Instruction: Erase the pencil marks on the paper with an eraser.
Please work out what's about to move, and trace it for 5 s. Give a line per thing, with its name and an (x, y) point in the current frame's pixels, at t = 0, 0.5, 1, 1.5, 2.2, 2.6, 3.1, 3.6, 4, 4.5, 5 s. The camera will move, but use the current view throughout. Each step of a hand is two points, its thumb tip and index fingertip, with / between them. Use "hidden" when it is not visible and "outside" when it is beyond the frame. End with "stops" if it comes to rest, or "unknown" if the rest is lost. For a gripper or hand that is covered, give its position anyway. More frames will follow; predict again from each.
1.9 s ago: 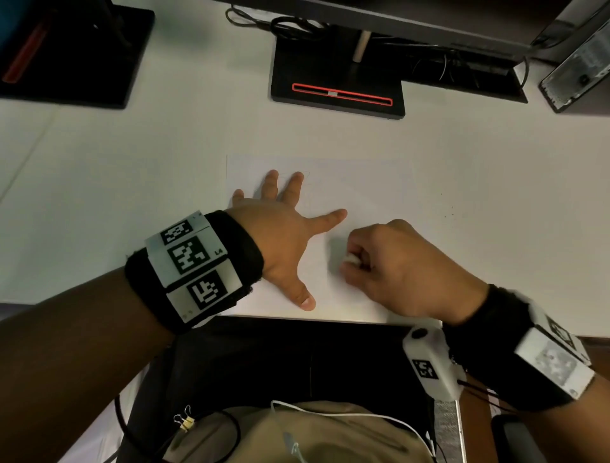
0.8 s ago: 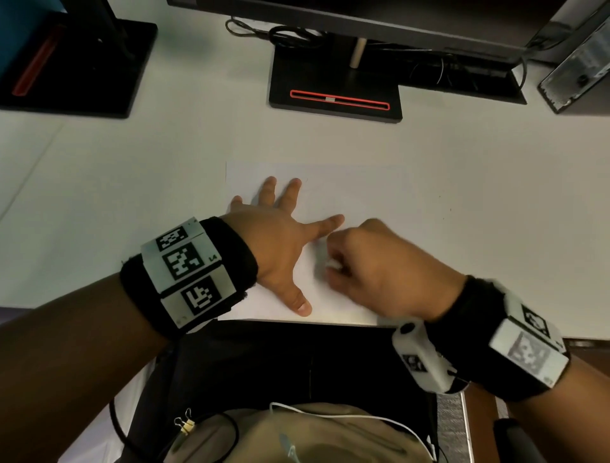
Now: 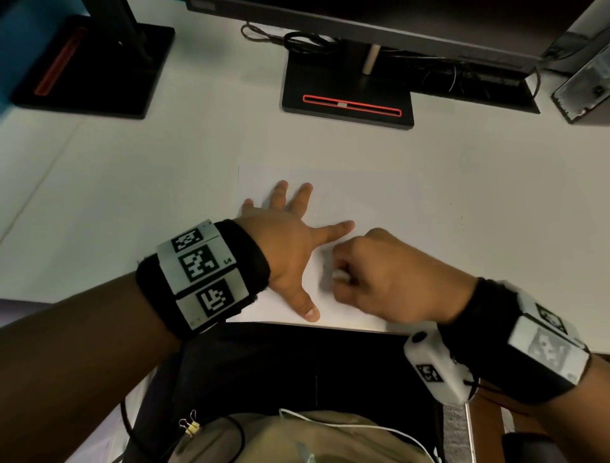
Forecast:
small white eraser: (340, 276) (337, 263) (345, 255) (327, 268) (339, 251) (347, 227) (327, 241) (344, 217) (333, 216) hidden hidden
left hand: (316, 319)/(350, 221) (314, 320)/(345, 221) (313, 321)/(344, 219) (310, 321)/(334, 206) (312, 320)/(316, 199) (313, 319)/(317, 199) (312, 320)/(318, 198) (310, 322)/(317, 200) (309, 322)/(317, 200) (309, 321)/(317, 200) (308, 319)/(310, 196)
right hand: (335, 282)/(357, 285) (332, 269)/(346, 273) (341, 260)/(356, 266) (323, 274)/(343, 277) (333, 257)/(355, 257) (341, 232)/(362, 233) (323, 247)/(347, 249) (338, 222)/(364, 226) (328, 221)/(353, 227) (338, 203)/(375, 213) (319, 215)/(353, 227)

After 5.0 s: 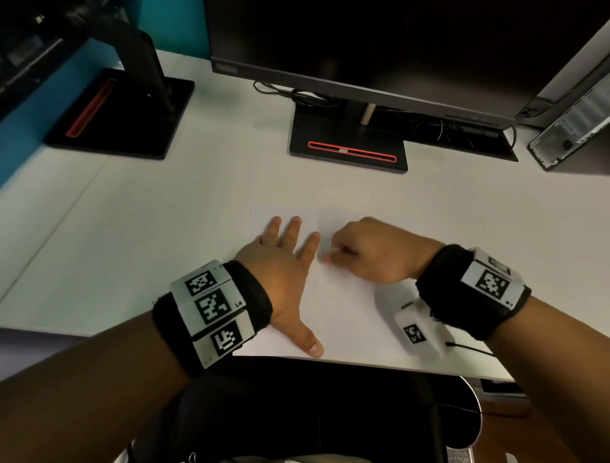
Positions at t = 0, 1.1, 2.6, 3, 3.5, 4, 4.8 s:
left hand: (315, 353)/(316, 233) (314, 353)/(313, 232) (315, 352)/(308, 232) (314, 304)/(300, 224) stops
right hand: (324, 251)/(356, 263) (321, 257)/(352, 267) (320, 247)/(352, 261) (337, 227)/(364, 244) (317, 246)/(347, 260) (324, 223)/(353, 239) (320, 227)/(350, 241)

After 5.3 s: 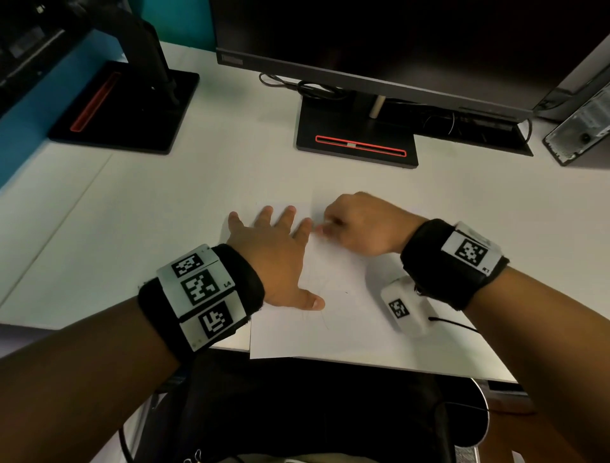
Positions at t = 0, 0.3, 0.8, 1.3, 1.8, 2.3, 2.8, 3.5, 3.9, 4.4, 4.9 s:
small white eraser: hidden hidden hidden hidden hidden (372, 233) (484, 249) (381, 304) (336, 280) (326, 268) (351, 201)
left hand: (323, 302)/(305, 218) (323, 302)/(306, 218) (322, 303)/(303, 218) (321, 304)/(296, 217) (321, 304)/(297, 217) (302, 327)/(294, 217) (303, 334)/(298, 220) (311, 332)/(302, 218) (306, 335)/(301, 219) (300, 337)/(302, 218) (298, 337)/(301, 215)
right hand: (318, 222)/(346, 239) (319, 214)/(345, 232) (325, 204)/(352, 220) (316, 207)/(344, 222) (314, 221)/(344, 236) (372, 226)/(373, 247) (491, 244)/(483, 255) (388, 296)/(359, 306) (342, 269)/(321, 285) (334, 256)/(308, 276) (357, 199)/(338, 209)

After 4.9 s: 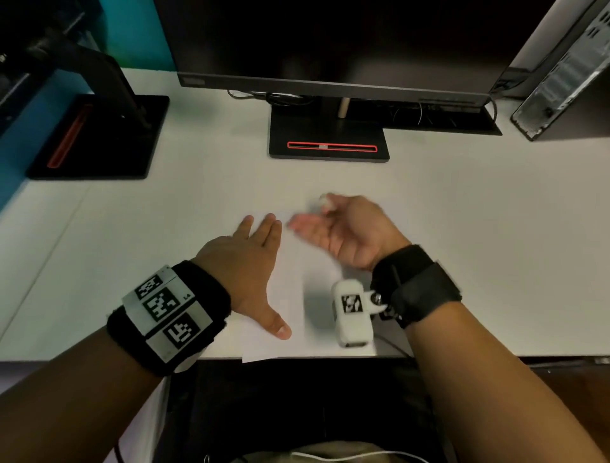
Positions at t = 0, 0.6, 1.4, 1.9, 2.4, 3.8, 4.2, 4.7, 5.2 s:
small white eraser: (325, 202) (348, 197) (343, 225) (371, 229) (399, 233) (335, 291) (334, 300) (333, 286) (329, 283)
white sheet of paper: (332, 274) (332, 274) (332, 274) (332, 274) (332, 274) (330, 258) (326, 262) stops
left hand: (286, 339)/(279, 221) (283, 340)/(283, 225) (284, 339)/(282, 225) (284, 339)/(282, 226) (284, 339)/(282, 226) (300, 321)/(312, 246) (293, 337)/(311, 247) stops
right hand: (331, 199)/(313, 211) (349, 192)/(347, 206) (341, 220)/(358, 238) (365, 294)/(399, 309) (399, 233)/(389, 240) (333, 288)/(353, 303) (329, 303)/(356, 312) (327, 293)/(352, 304) (329, 275)/(355, 288)

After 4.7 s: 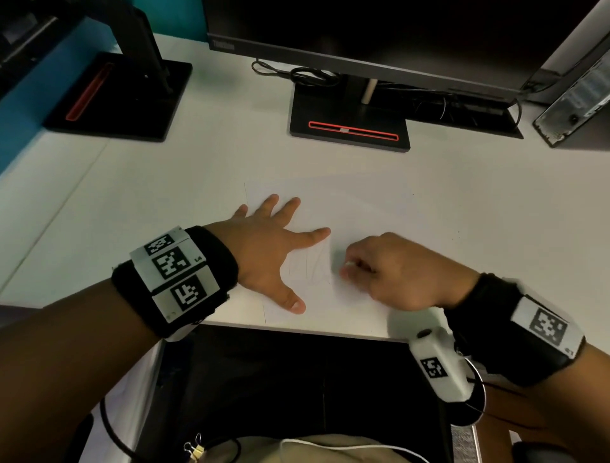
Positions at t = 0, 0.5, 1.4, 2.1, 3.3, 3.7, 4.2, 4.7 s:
small white eraser: (347, 264) (343, 261) (336, 255) (324, 266) (325, 252) (311, 272) (319, 250) (305, 272)
left hand: (301, 312)/(326, 226) (302, 312)/(325, 226) (302, 312)/(327, 226) (303, 312)/(327, 227) (302, 312)/(323, 230) (301, 314)/(322, 233) (301, 314)/(319, 221) (300, 313)/(304, 210)
right hand: (340, 270)/(364, 284) (343, 254)/(369, 268) (326, 258)/(353, 269) (316, 269)/(343, 280) (317, 258)/(334, 269) (307, 274)/(324, 282) (311, 257)/(331, 267) (299, 276)/(329, 283)

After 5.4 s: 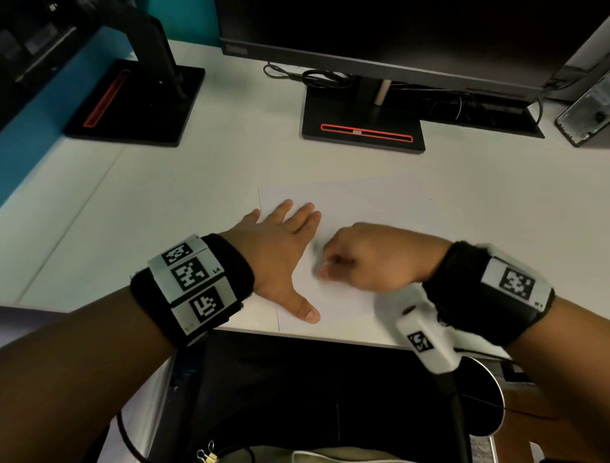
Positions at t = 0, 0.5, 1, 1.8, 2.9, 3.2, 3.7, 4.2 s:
white sheet of paper: (356, 246) (356, 246) (356, 246) (356, 246) (356, 246) (365, 251) (369, 250) (369, 248)
right hand: (318, 267)/(347, 275) (321, 240)/(346, 254) (319, 241)/(348, 254) (326, 248)/(354, 257) (328, 254)/(357, 267) (348, 231)/(363, 250) (320, 242)/(338, 255) (311, 267)/(325, 278)

